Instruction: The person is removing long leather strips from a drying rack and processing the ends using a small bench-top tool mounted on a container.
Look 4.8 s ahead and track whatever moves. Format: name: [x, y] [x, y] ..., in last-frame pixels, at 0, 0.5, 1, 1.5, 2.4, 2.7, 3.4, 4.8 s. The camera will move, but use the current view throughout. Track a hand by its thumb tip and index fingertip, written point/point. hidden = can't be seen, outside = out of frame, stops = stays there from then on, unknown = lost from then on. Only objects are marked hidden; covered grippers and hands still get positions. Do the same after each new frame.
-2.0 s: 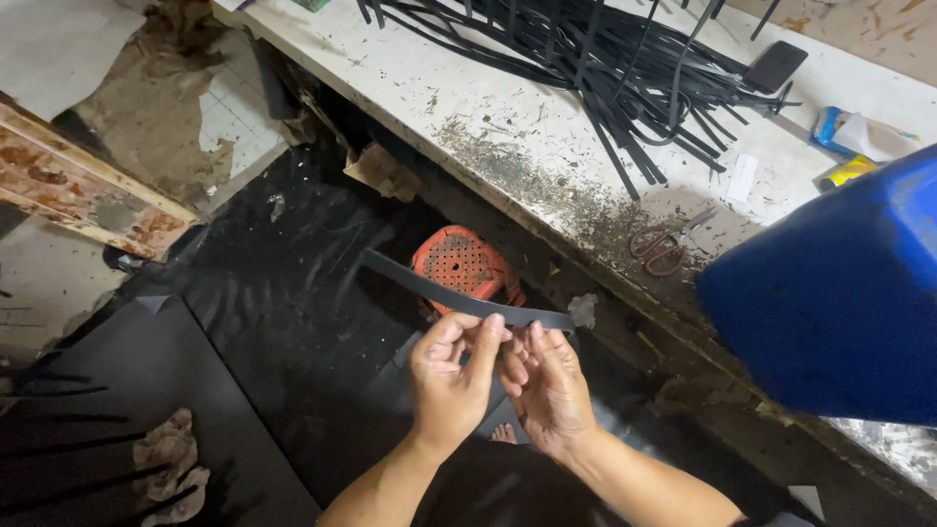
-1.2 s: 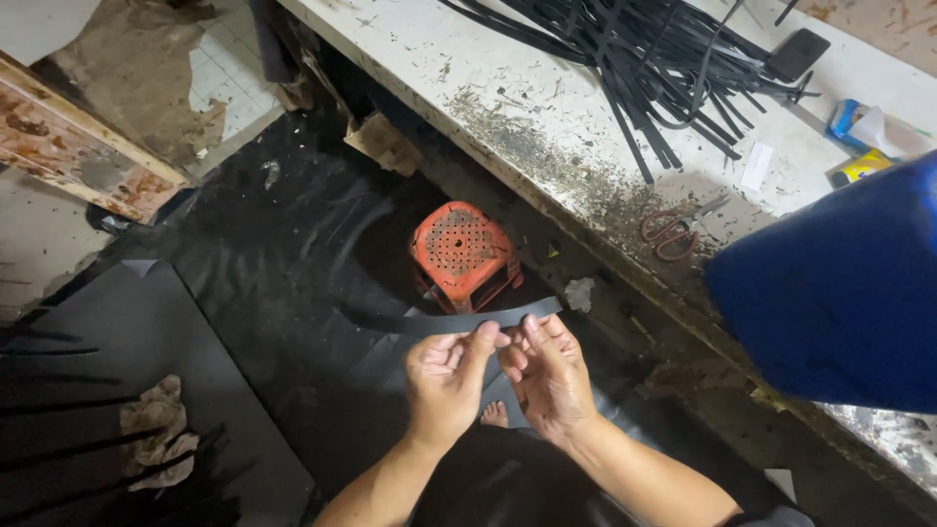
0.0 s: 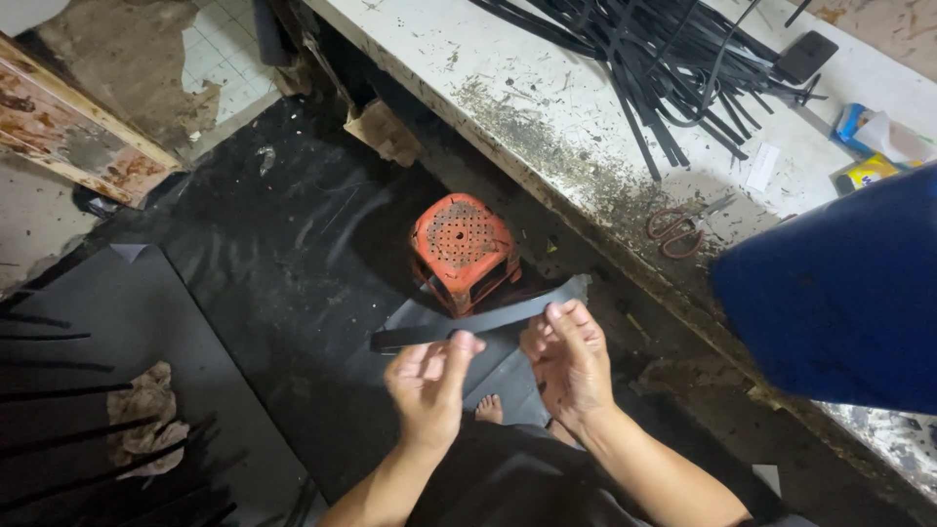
black leather strip: [471, 324] [477, 319] [477, 327] [470, 329] [473, 318] [487, 313] [513, 278] [405, 127]
left hand: [466, 339]/[475, 351] [482, 333]/[488, 354] [452, 343]/[458, 373] [472, 336]/[488, 359] [450, 341]/[466, 351] [431, 340]/[443, 362] [408, 333]/[422, 346] [357, 178]/[367, 185]
right hand: [550, 309]/[553, 326] [538, 313]/[542, 332] [558, 300]/[560, 316] [531, 319]/[537, 338] [537, 302]/[541, 318] [554, 292]/[557, 310] [612, 258]/[609, 271] [493, 106]/[498, 108]

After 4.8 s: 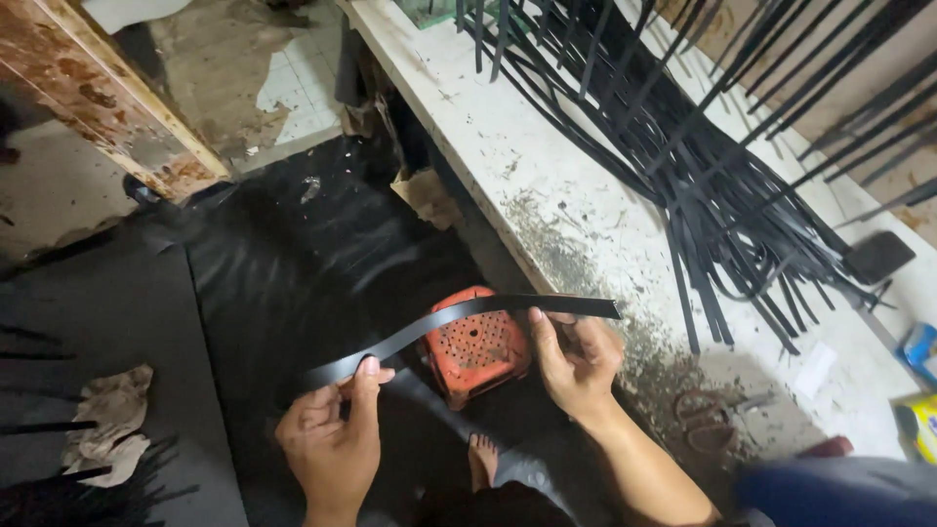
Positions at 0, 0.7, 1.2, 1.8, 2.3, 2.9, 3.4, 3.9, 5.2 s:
black leather strip: [439, 316] [422, 247] [419, 166] outside hidden hidden hidden hidden hidden
left hand: [373, 365]/[382, 369] [348, 298]/[358, 304] [345, 226]/[353, 237] unknown
right hand: [539, 314]/[544, 317] [517, 231]/[536, 240] [513, 154]/[528, 174] outside unknown

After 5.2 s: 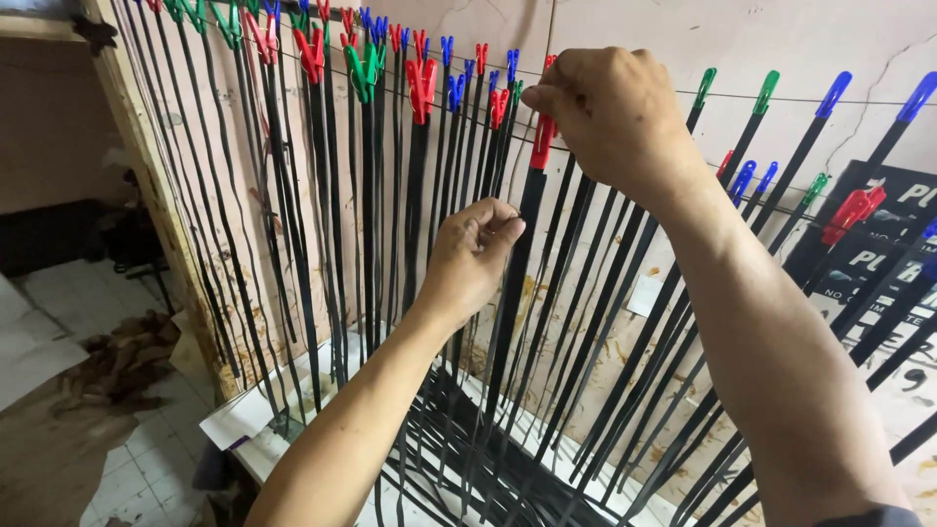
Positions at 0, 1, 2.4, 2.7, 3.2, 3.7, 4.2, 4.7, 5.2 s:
black leather strip: [505, 329] [504, 328] [480, 273] [480, 273] [405, 480] stops
large red clothespin: [545, 135] [538, 143] [508, 123] [508, 123] hidden hidden hidden hidden hidden
left hand: [522, 230]/[521, 240] [514, 219]/[520, 210] [478, 287]/[473, 245] [476, 300]/[465, 253] [526, 478]/[528, 435] outside/[557, 526] outside outside outside
right hand: [530, 89]/[557, 119] [517, 110]/[535, 122] [501, 104]/[530, 62] [535, 159]/[550, 145] [574, 411]/[582, 399] [586, 512]/[585, 513] outside outside outside

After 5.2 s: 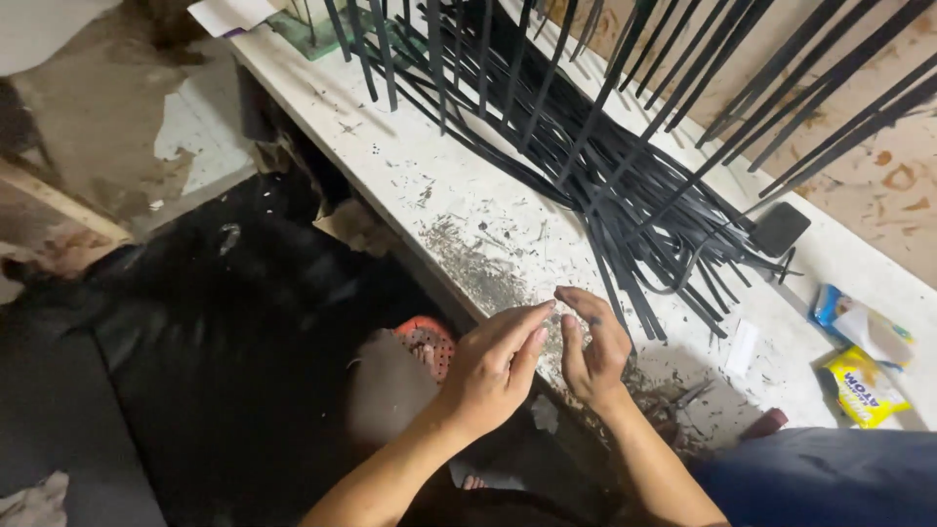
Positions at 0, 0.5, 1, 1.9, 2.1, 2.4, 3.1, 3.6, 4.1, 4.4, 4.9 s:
black leather strip: [600, 263] [600, 263] [600, 263] [600, 263] [600, 263] [600, 263] [609, 270] [681, 303] [756, 393] [811, 457] outside
left hand: [543, 334]/[552, 306] [547, 370]/[556, 340] [523, 440]/[533, 406] [538, 491]/[550, 455] [557, 496]/[570, 459] [580, 504]/[595, 470] [639, 431]/[634, 438] [665, 407]/[670, 403] [662, 483]/[700, 482] [668, 494]/[723, 498] [761, 496]/[742, 500]
right hand: [568, 317]/[563, 300] [560, 409]/[577, 373] [550, 411]/[576, 367] [548, 421]/[575, 368] [547, 417]/[576, 369] [545, 422]/[576, 370] [616, 348]/[619, 335] [626, 419]/[619, 414] [692, 521]/outside outside [689, 509]/[674, 520]

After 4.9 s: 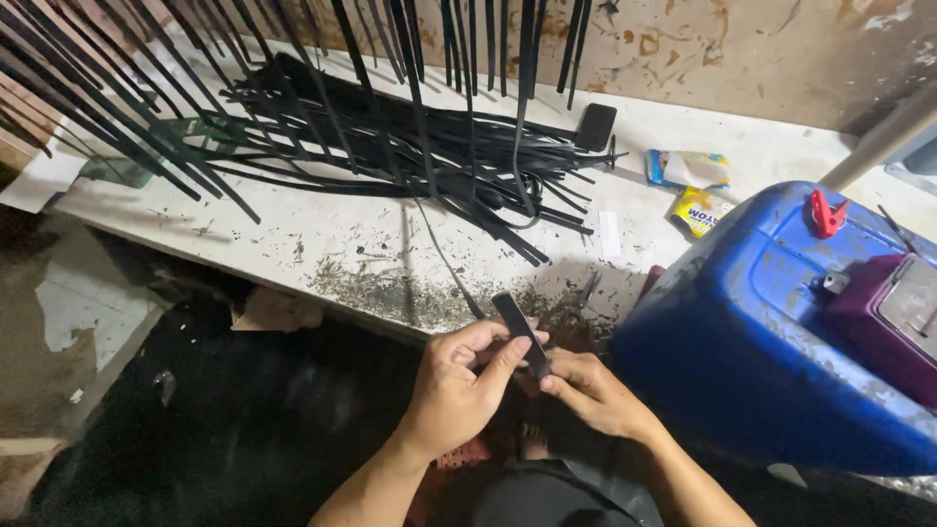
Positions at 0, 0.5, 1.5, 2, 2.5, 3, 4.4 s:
black leather strip: [515, 325] [416, 260] [511, 283] [574, 244] [619, 202] [860, 182] outside
left hand: [528, 344]/[528, 353] [539, 342]/[533, 357] [478, 288]/[483, 300] [579, 347]/[561, 311] [601, 314]/[628, 295] [666, 284]/[697, 281] outside
right hand: [541, 382]/[549, 397] [563, 371]/[591, 402] [617, 373]/[617, 352] [596, 344]/[593, 322] [645, 345]/[643, 324] [706, 331]/[709, 310] outside

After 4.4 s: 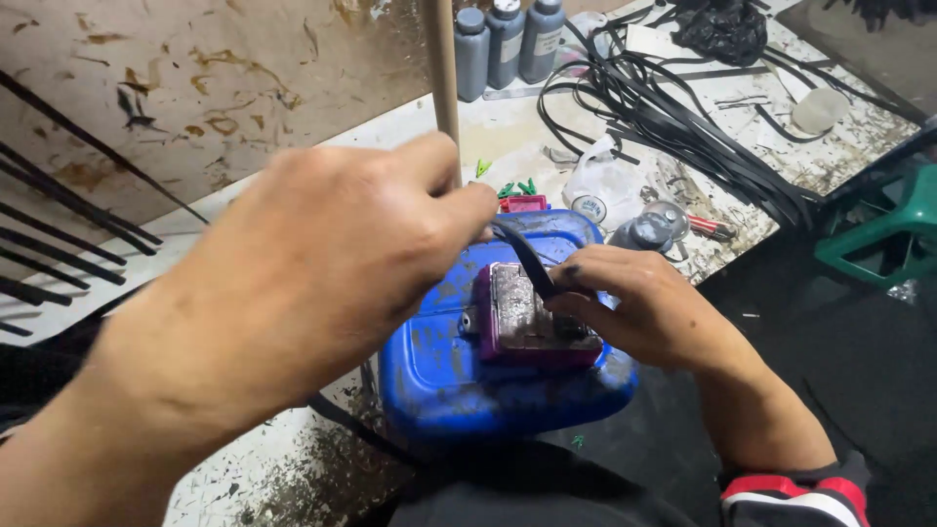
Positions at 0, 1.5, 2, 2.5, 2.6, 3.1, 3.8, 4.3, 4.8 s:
black leather strip: [520, 252] [580, 281] [522, 286] [502, 295] [503, 295] [521, 295] [566, 298] [564, 294] [494, 299]
left hand: [432, 235]/[428, 234] [525, 285]/[540, 292] [493, 298]/[470, 301] [456, 303]/[462, 288] [454, 304]/[463, 288] [472, 301]/[479, 290] [519, 303]/[528, 298] [517, 300]/[520, 295] [444, 306]/[446, 303]
right hand: [550, 306]/[559, 296] [573, 289]/[582, 300] [562, 299]/[563, 294] [560, 296]/[562, 297] [563, 296]/[561, 298] [575, 299]/[582, 300] [622, 305]/[624, 306] [616, 303]/[620, 297] [548, 298]/[546, 295]

